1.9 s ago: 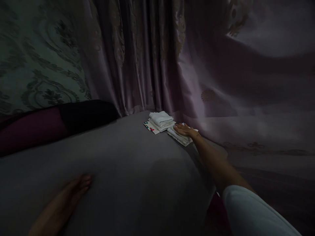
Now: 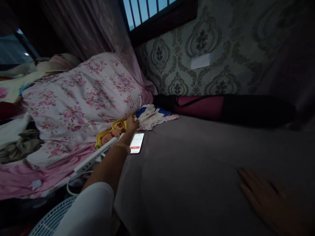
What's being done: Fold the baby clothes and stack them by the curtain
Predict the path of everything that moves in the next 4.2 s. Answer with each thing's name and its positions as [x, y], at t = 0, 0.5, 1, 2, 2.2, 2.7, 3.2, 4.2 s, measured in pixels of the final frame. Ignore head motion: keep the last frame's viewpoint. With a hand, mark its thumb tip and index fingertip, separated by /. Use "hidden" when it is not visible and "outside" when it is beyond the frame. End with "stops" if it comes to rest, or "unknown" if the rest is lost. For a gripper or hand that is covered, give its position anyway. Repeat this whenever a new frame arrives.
white printed long-sleeved baby shirt: [149, 117] [149, 117] [154, 111] [219, 164] [217, 163] [216, 162] [226, 166] [249, 192]
left hand: [138, 121]/[137, 117] [143, 118]/[140, 117] [152, 108]/[152, 109] [233, 140]/[231, 138] [219, 149]/[217, 150] [218, 167]/[219, 157] [236, 176]/[223, 175] [246, 196]/[241, 183]
right hand: [246, 192]/[238, 179] [244, 191]/[236, 177] [241, 188]/[238, 173] [244, 187]/[237, 174] [246, 189]/[238, 173] [252, 190]/[248, 189] [266, 183]/[263, 175] [314, 227]/[283, 189]

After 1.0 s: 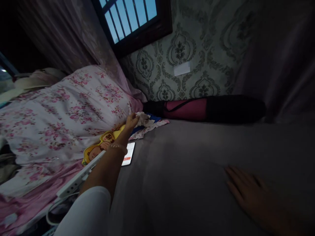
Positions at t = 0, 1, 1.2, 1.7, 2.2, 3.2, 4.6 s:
white printed long-sleeved baby shirt: [142, 119] [205, 165] [204, 164] [203, 163] [211, 167] [232, 190] [261, 213]
left hand: [140, 116]/[139, 117] [212, 141]/[212, 138] [203, 151]/[202, 151] [205, 168]/[205, 158] [218, 176]/[208, 176] [228, 194]/[225, 181] [217, 180]/[210, 173]
right hand: [229, 186]/[225, 171] [230, 184]/[223, 172] [232, 186]/[224, 171] [236, 186]/[233, 186] [245, 178]/[243, 170] [283, 214]/[258, 182] [277, 193]/[279, 192]

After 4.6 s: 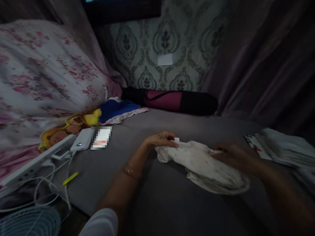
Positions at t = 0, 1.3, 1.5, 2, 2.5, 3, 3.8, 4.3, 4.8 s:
white printed long-sleeved baby shirt: [202, 165] [209, 119] [206, 129] [208, 111] [208, 117] [200, 118] [204, 120] [185, 161] [178, 163]
left hand: [180, 147]/[176, 145] [183, 84]/[177, 90] [188, 97]/[178, 99] [193, 88]/[185, 93] [190, 88]/[184, 91] [186, 91]/[179, 93] [169, 89]/[169, 82] [166, 114]/[165, 115] [166, 128]/[166, 129]
right hand: [212, 152]/[213, 152] [254, 102]/[236, 108] [243, 102]/[236, 106] [245, 97]/[232, 101] [243, 97]/[233, 101] [232, 91]/[227, 95] [263, 94]/[252, 89] [213, 119]/[209, 118] [198, 133]/[196, 134]

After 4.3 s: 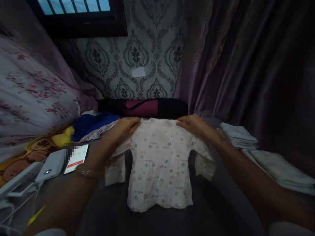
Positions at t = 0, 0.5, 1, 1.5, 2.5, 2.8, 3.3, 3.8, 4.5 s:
white printed long-sleeved baby shirt: [160, 163] [159, 166] [160, 157] [158, 155] [158, 152] stops
left hand: [140, 124]/[140, 125] [146, 135]/[146, 135] [146, 132]/[148, 130] [147, 130]/[146, 131] [175, 136]/[177, 133] [175, 136]/[176, 133] [175, 135]/[176, 133] [179, 138]/[177, 133] [178, 138]/[177, 133]
right hand: [178, 123]/[176, 122] [173, 135]/[172, 136] [172, 132]/[173, 133] [171, 129]/[172, 131] [184, 132]/[182, 134] [189, 136]/[189, 140] [207, 140]/[210, 141] [213, 145]/[214, 144] [182, 137]/[181, 132]

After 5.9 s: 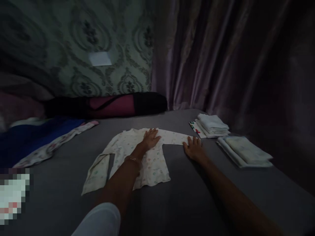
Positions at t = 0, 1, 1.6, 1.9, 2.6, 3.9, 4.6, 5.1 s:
left hand: [160, 137]/[157, 131] [96, 174]/[88, 177] [59, 159]/[68, 152] [61, 169]/[73, 163] unknown
right hand: [184, 143]/[189, 138] [122, 139]/[119, 136] [117, 140]/[120, 135] stops

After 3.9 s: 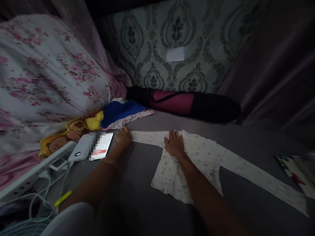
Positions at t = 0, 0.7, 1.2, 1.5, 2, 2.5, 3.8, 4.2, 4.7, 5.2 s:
white printed long-sleeved baby shirt: [190, 164] [190, 165] [190, 165] [190, 165] [190, 165] [192, 171] [192, 170] stops
left hand: [126, 132]/[123, 129] [169, 138]/[167, 133] [140, 135]/[138, 130] [132, 136]/[133, 131] [155, 145]/[150, 148] [162, 178]/[151, 184] [214, 166]/[216, 167] [220, 167]/[224, 165] [221, 161]/[224, 160] [223, 145]/[219, 150]
right hand: [166, 138]/[171, 132] [169, 140]/[170, 132] [168, 138]/[170, 132] [168, 139]/[170, 132] [204, 150]/[199, 149] [219, 203]/[227, 218] [228, 206]/[227, 209] [229, 218]/[230, 213] [225, 205]/[224, 211] [197, 165]/[195, 153]

